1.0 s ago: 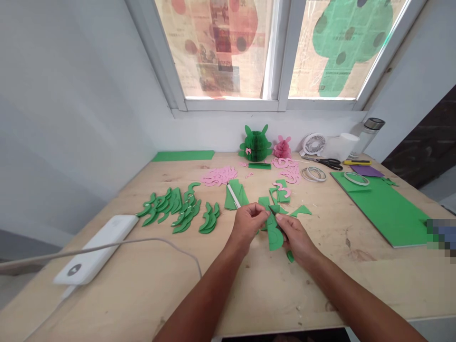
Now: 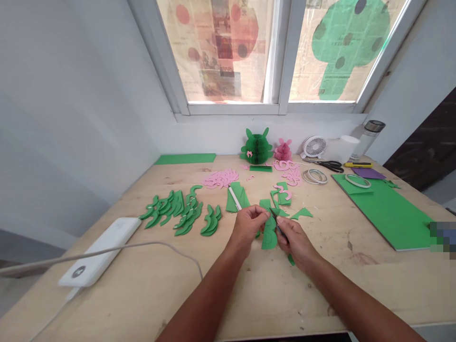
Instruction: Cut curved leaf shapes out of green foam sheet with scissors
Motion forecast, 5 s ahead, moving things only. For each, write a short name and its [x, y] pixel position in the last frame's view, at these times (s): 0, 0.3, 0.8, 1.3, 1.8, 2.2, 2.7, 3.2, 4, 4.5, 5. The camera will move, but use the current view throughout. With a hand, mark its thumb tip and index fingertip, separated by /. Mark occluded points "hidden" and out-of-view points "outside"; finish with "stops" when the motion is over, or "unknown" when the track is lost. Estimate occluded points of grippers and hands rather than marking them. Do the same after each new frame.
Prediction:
small thread snip scissors: [278, 226] [279, 226] [278, 226] [277, 225] [276, 224] [276, 222] [276, 220] [284, 216] [281, 223] [282, 222] [290, 218]
small green foam piece: [269, 228] [269, 228] [269, 228] [269, 229] [266, 228] [266, 228] [267, 228] [268, 213] [263, 213] [261, 211] [268, 213]
left hand: [272, 214]/[269, 220] [272, 214]/[269, 219] [272, 214]/[269, 220] [272, 214]/[268, 220] [272, 214]/[267, 219] [271, 214]/[268, 219] [272, 214]/[268, 219] [273, 213]/[269, 217] [271, 211]/[266, 219] [266, 209]/[262, 214] [275, 212]/[274, 217]
right hand: [276, 217]/[280, 233] [277, 217]/[281, 234] [277, 217]/[281, 233] [276, 217]/[281, 234] [276, 218]/[282, 234] [276, 217]/[281, 233] [278, 216]/[280, 231] [277, 220]/[277, 225] [271, 230]/[278, 234] [271, 229]/[280, 235] [279, 222]/[283, 226]

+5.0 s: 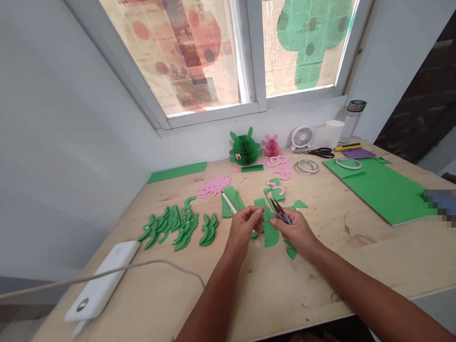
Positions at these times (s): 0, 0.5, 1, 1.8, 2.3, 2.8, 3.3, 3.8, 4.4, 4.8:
small thread snip scissors: [281, 213] [283, 209] [281, 211] [282, 212] [283, 206] [286, 204] [279, 207] [272, 221] stops
left hand: [264, 210]/[266, 215] [269, 215]/[264, 219] [262, 210]/[257, 214] [262, 210]/[257, 211] [263, 211]/[259, 210] [261, 209]/[258, 210] [262, 211]/[258, 215] [256, 207]/[250, 212] stops
right hand: [269, 220]/[275, 222] [272, 214]/[276, 219] [270, 218]/[274, 222] [283, 203]/[276, 214] [274, 212]/[276, 214] [275, 211]/[279, 213] [276, 208]/[274, 215] [270, 213]/[268, 226] stops

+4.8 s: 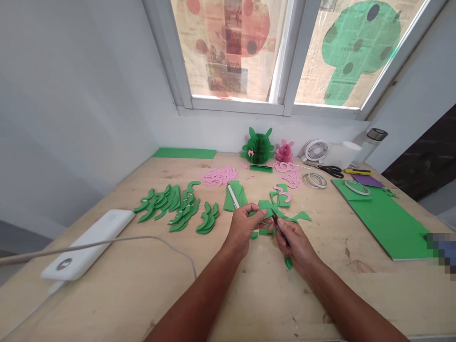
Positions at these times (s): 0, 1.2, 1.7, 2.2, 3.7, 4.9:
small thread snip scissors: [279, 228] [278, 228] [278, 227] [277, 226] [281, 217] [276, 224]
left hand: [271, 211]/[262, 216] [271, 211]/[262, 216] [271, 212]/[262, 216] [272, 212]/[262, 216] [269, 213]/[260, 207] [274, 216]/[268, 226]

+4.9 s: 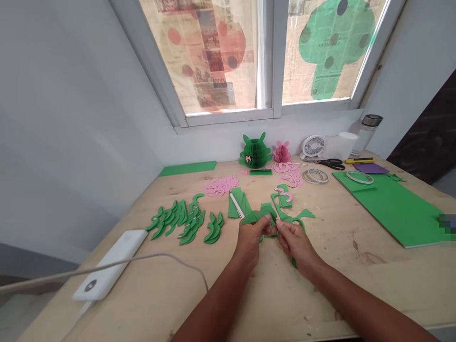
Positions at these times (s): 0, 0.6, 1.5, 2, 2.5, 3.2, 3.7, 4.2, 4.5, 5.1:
left hand: [272, 218]/[268, 228] [269, 218]/[267, 224] stops

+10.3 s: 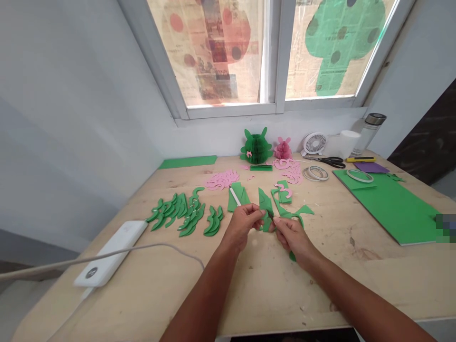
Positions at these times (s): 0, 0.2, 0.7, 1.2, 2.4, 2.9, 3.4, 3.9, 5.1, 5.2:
small thread snip scissors: [273, 220] [273, 221] [273, 221] [273, 222] [272, 222] [273, 219] [274, 219] [274, 221] [289, 212] [290, 212]
small green foam piece: [266, 204] [266, 205] [266, 206] [266, 206] [266, 207] [269, 207] [270, 209] [269, 211] [265, 220] [266, 221]
left hand: [268, 212]/[261, 217] [268, 213]/[261, 218] [269, 215]/[261, 219] [268, 216]/[260, 220] [266, 219]/[259, 222] [268, 215]/[263, 218] [267, 212]/[265, 215] [269, 214]/[266, 219] [266, 218]/[265, 223] [267, 220]/[267, 225]
right hand: [274, 216]/[272, 232] [273, 216]/[271, 232] [273, 216]/[271, 232] [273, 217]/[271, 233] [273, 220]/[271, 235] [274, 218]/[274, 232] [274, 216]/[273, 231] [274, 216]/[272, 231] [290, 206]/[282, 215] [290, 205]/[282, 214]

